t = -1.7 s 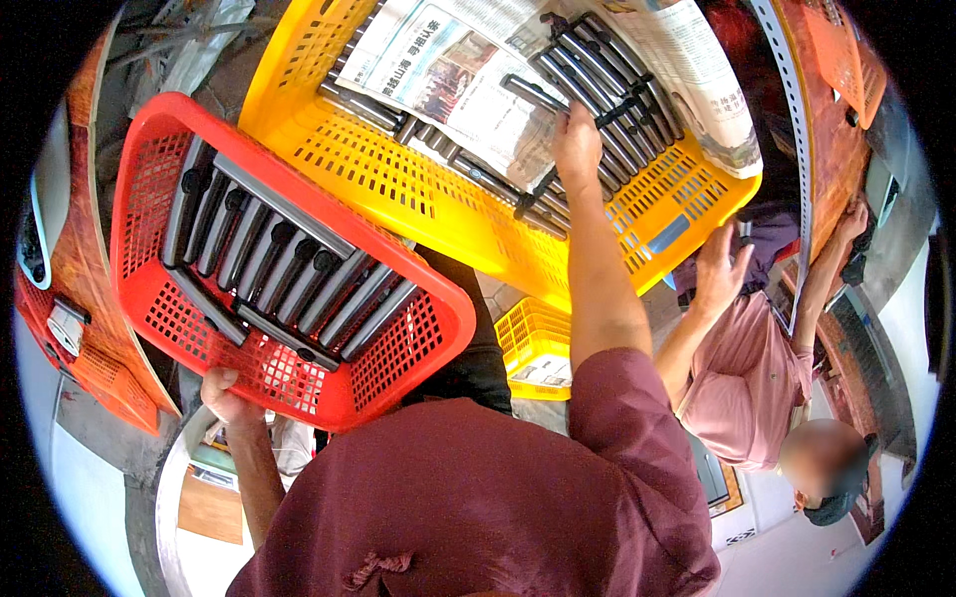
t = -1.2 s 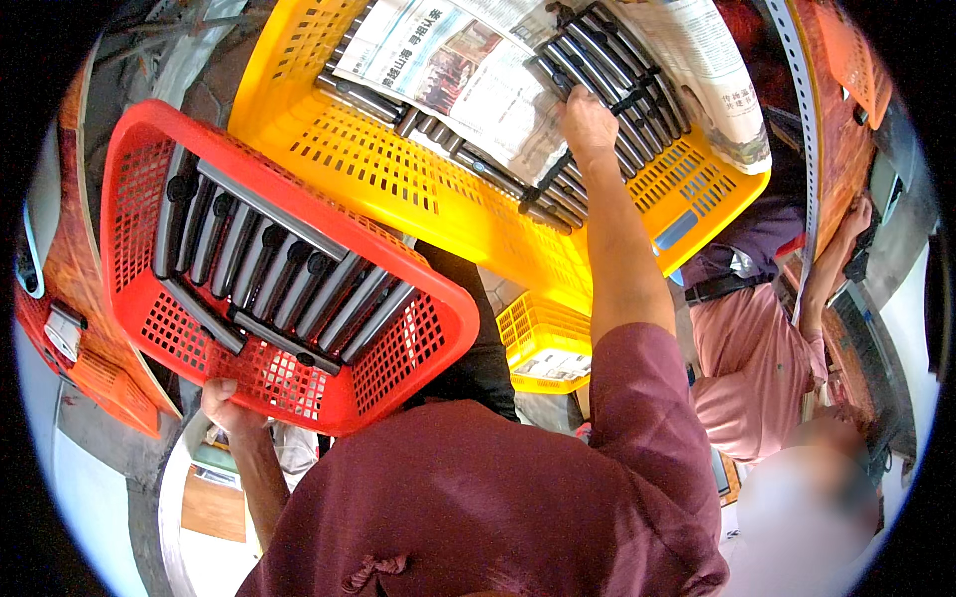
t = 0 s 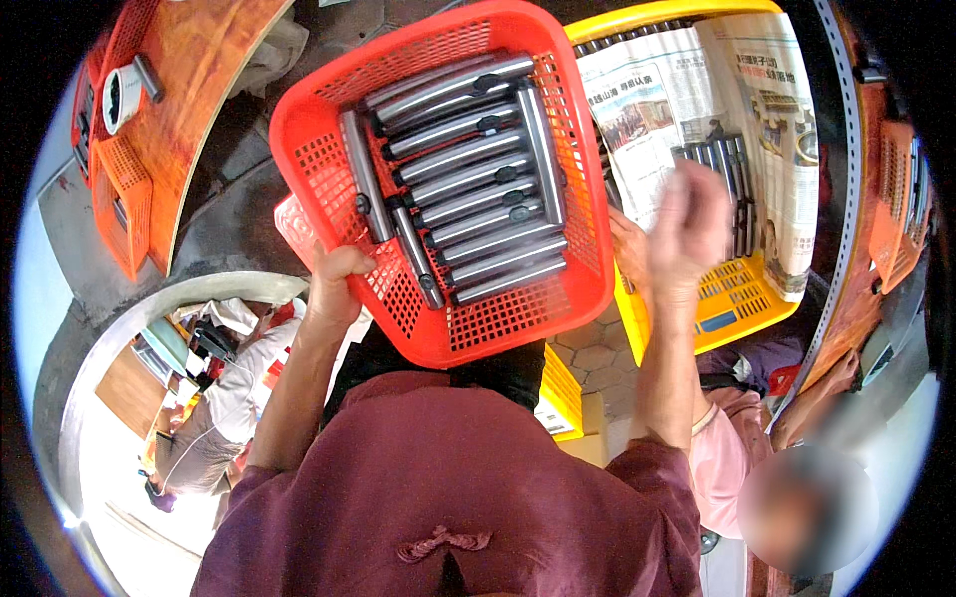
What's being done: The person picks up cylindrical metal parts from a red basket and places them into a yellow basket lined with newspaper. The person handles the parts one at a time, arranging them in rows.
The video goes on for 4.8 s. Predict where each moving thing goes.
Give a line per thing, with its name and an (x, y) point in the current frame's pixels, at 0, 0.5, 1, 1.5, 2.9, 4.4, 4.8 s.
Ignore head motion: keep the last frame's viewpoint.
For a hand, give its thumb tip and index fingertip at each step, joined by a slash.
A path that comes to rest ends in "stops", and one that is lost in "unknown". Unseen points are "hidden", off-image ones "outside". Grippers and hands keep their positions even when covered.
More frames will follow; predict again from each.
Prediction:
red plastic basket: (445, 182) (426, 201) (442, 192) (430, 188) (425, 193) (433, 198) (447, 211)
gray metal cylinder with black ends: (542, 154) (487, 172) (692, 234) (674, 189) (672, 172) (676, 180) (676, 180)
gray metal cylinder with black ends: hidden hidden hidden hidden hidden (407, 99) (450, 112)
gray metal cylinder with black ends: (366, 176) (354, 193) (356, 186) (336, 180) (337, 174) (340, 191) (375, 193)
left hand: (365, 261)/(374, 200) (364, 268)/(368, 240) (352, 263)/(360, 226) (324, 261)/(344, 213) (324, 253)/(347, 207) (325, 277)/(337, 236) (372, 274)/(379, 235)
right hand: (664, 174)/(675, 162) (485, 185)/(517, 165) (728, 215)/(712, 216) (698, 205)/(691, 207) (673, 194)/(679, 193) (682, 189)/(696, 194) (511, 193)/(497, 162)

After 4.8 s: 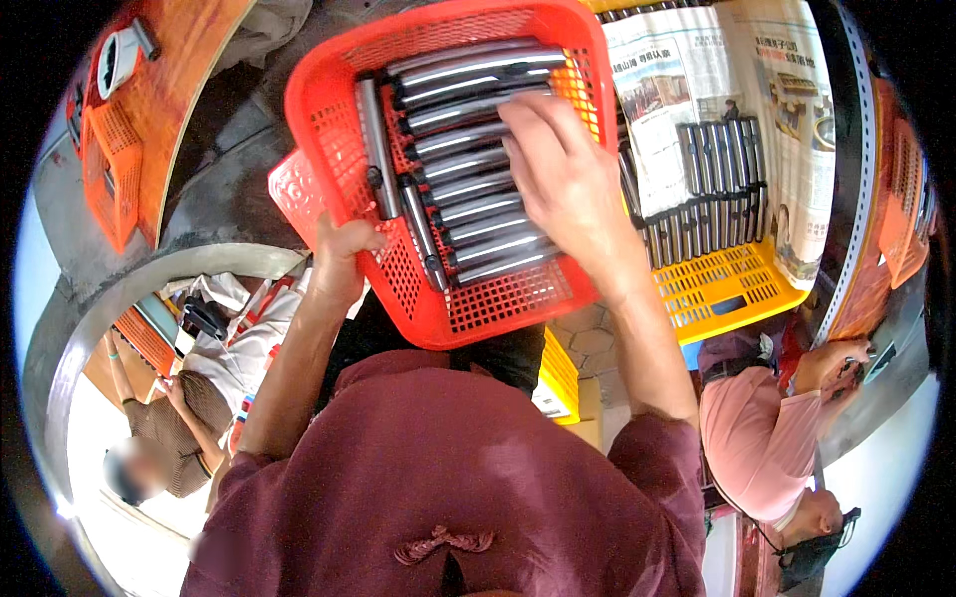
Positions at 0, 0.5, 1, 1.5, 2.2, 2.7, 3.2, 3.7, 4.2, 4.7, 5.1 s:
red plastic basket: (456, 167) (461, 185) (440, 160) (427, 161) (438, 152) (438, 164) (437, 204) (450, 200) (420, 158) stops
gray metal cylinder with black ends: (466, 57) (620, 154) (691, 183) (680, 154) stops
gray metal cylinder with black ends: hidden (475, 81) (410, 58) (376, 43) (393, 42) (432, 55) (412, 100) (476, 118) (671, 194) (655, 161) (656, 155)
gray metal cylinder with black ends: hidden hidden hidden hidden hidden hidden hidden hidden (423, 109) (404, 98) (395, 99)
gray metal cylinder with black ends: (378, 146) (387, 159) (349, 145) (345, 138) (343, 136) (362, 143) (358, 173) (375, 159) (337, 142) (334, 136) (329, 139)
left hand: (370, 233)/(380, 192) (374, 241)/(383, 211) (335, 230)/(349, 181) (326, 218)/(351, 177) (330, 222)/(348, 180) (365, 219)/(377, 169) (355, 249)/(372, 213) (363, 243)/(375, 211) (322, 235)/(338, 175) (316, 226)/(335, 180) (314, 226)/(331, 187)
right hand: (531, 143)/(517, 107) (608, 155)/(626, 103) (685, 180)/(679, 184) (680, 172)/(668, 168) (674, 178)/(671, 170) (527, 138)/(518, 109) (438, 130)/(437, 89) (457, 173)/(453, 139) (687, 188)/(674, 185) (663, 182)/(669, 184) (662, 175)/(669, 178)

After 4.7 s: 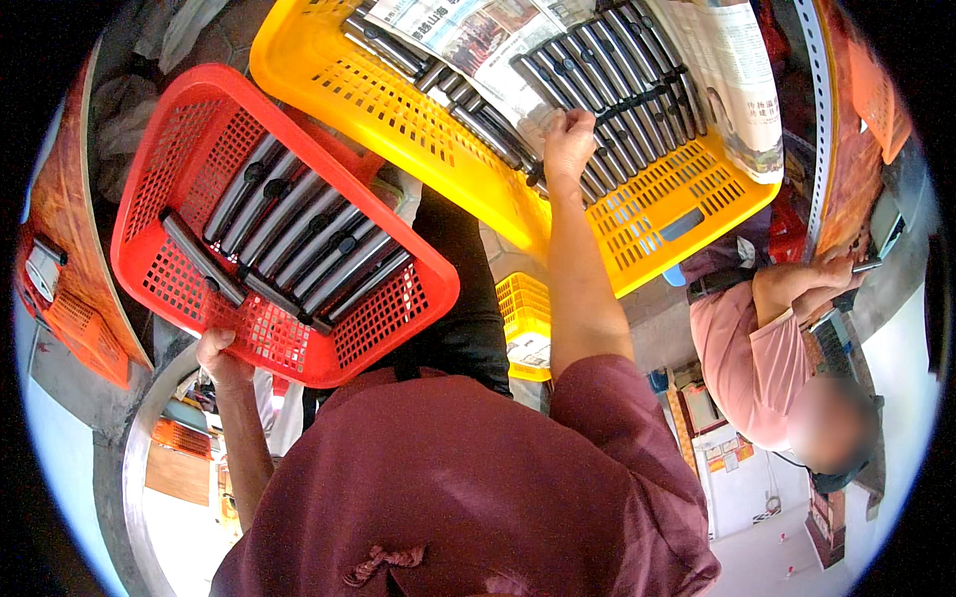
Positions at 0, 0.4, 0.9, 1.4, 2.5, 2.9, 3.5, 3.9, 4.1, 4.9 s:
gray metal cylinder with black ends: (239, 187) (235, 190) (233, 188) (266, 171) (244, 243) (576, 124) (532, 97) (531, 96) (536, 104) (536, 82)
gray metal cylinder with black ends: hidden hidden hidden hidden hidden (277, 184) (263, 190) (265, 190) (265, 192) (260, 204)
gray metal cylinder with black ends: (202, 257) (201, 259) (199, 258) (216, 249) (231, 244) (210, 223) (202, 231) stops
left hand: (222, 337)/(224, 286) (221, 337)/(226, 290) (218, 337)/(222, 289) (242, 326)/(235, 257) (238, 328)/(234, 261) (222, 321)/(226, 269) (220, 327)/(222, 270) (221, 327)/(222, 267) (222, 327)/(224, 274) (223, 331)/(230, 281)
right hand: (558, 111)/(568, 111) (554, 105)/(564, 104) (550, 107)/(571, 102) (442, 157)/(447, 131) (318, 267)/(305, 220) (581, 113)/(577, 123) (554, 106)/(543, 106) (550, 107)/(528, 115) (536, 110)/(520, 128) (526, 89)/(526, 59)

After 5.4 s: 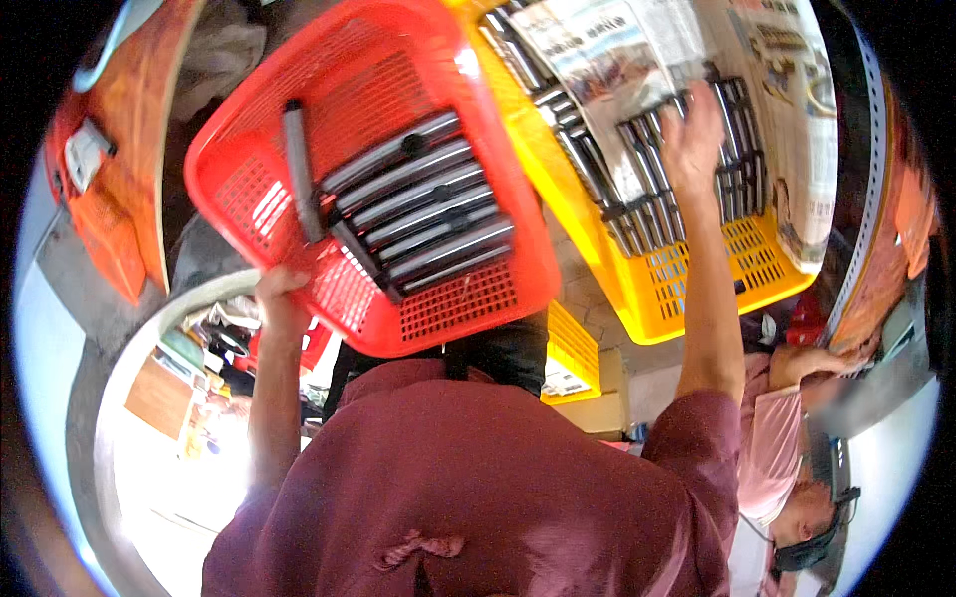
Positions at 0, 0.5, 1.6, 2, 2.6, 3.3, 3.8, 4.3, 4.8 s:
red plastic basket: (376, 179) (371, 203) (355, 185) (363, 186) (370, 193) (400, 206) (377, 188) stops
gray metal cylinder with black ends: (388, 152) (379, 148) (611, 148) (610, 145) (617, 143) stops
gray metal cylinder with black ends: (302, 172) (312, 169) (338, 128) (340, 129) (353, 136) (400, 150) (663, 177) (607, 154) (610, 153)
gray metal cylinder with black ends: hidden hidden (364, 171) (371, 173) (380, 179) (421, 201) (405, 183) (388, 182) (391, 184)
left hand: (295, 280)/(307, 210) (304, 282)/(307, 204) (261, 274)/(273, 218) (269, 276)/(283, 222) (279, 281)/(291, 226) (317, 291)/(321, 207) (290, 281)/(296, 213) (284, 284)/(290, 226) (288, 285)/(295, 230)
right hand: (668, 110)/(689, 81) (418, 155)/(396, 125) (629, 154)/(627, 150) (621, 155)/(611, 146) (620, 152)/(605, 156) (429, 148)/(425, 128) (656, 206)/(666, 189) (610, 180)/(617, 174) (609, 177)/(620, 172)

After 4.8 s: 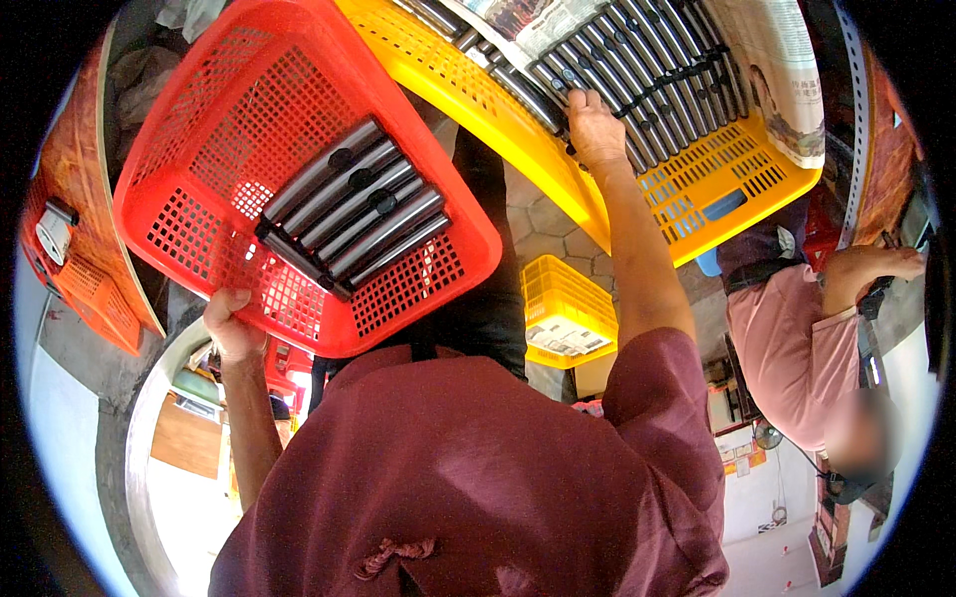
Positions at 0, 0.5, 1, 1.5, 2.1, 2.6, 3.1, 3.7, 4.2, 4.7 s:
red plastic basket: (302, 179) (306, 184) (305, 187) (303, 189) (303, 189) (305, 191) (302, 196) (314, 218) (287, 184) (293, 176)
gray metal cylinder with black ends: (562, 85) (522, 70) (516, 76) (513, 68) (565, 113) (566, 89) stops
gray metal cylinder with black ends: (320, 169) (325, 179) (321, 174) (318, 174) (318, 176) (318, 178) (323, 175) (322, 210) (606, 124) (545, 106)
gray metal cylinder with black ends: (338, 187) (343, 195) (339, 191) (337, 191) (336, 191) (337, 193) (341, 191) (339, 224) (322, 184) (324, 177)
left hand: (235, 295)/(237, 239) (243, 303)/(244, 244) (239, 300)/(242, 243) (239, 298)/(241, 244) (241, 299)/(243, 248) (240, 301)/(244, 252) (248, 301)/(241, 238) (262, 298)/(257, 239) (237, 298)/(225, 231) (233, 293)/(231, 239)
right hand: (567, 110)/(577, 103) (517, 89)/(495, 65) (523, 82)/(495, 62) (519, 76)/(509, 54) (547, 76)/(545, 63) (548, 105)/(558, 96) (568, 97)/(579, 105) (356, 201)/(346, 182) (596, 109)/(598, 116) (561, 120)/(576, 117)

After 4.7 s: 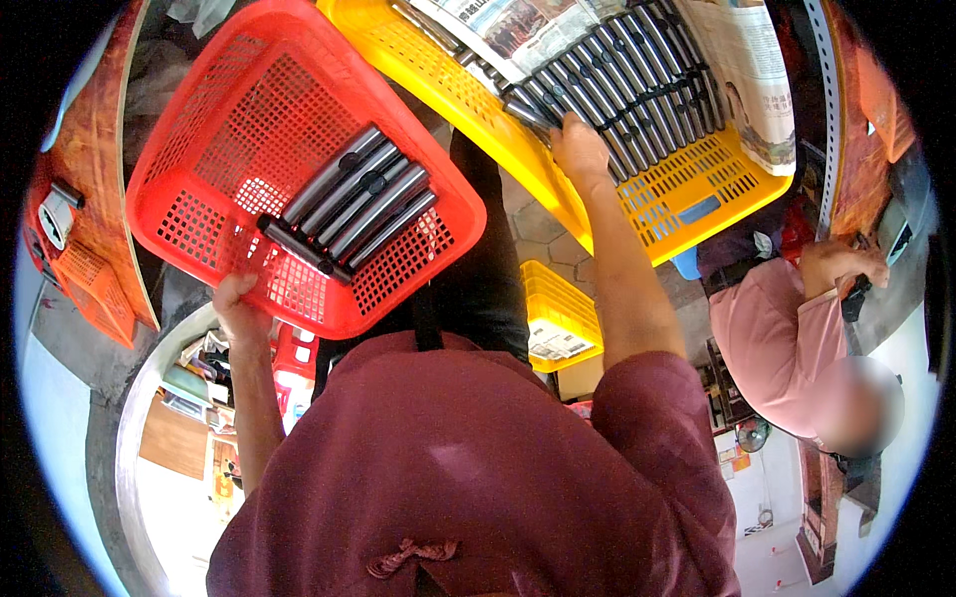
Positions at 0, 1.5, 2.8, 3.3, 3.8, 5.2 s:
red plastic basket: (303, 172) (301, 182) (310, 198) (321, 183) (305, 177) (302, 177)
gray metal cylinder with black ends: (332, 175) (328, 187) (318, 187) (406, 135) outside outside
left hand: (241, 278)/(239, 229) (244, 283)/(239, 240) (264, 274)/(262, 226) (269, 277)/(261, 215) (239, 290)/(235, 232) (236, 273)/(235, 217)
right hand: (550, 131)/(564, 128) (545, 128)/(549, 132) (356, 168)/(336, 146) (410, 150)/(411, 63) outside outside

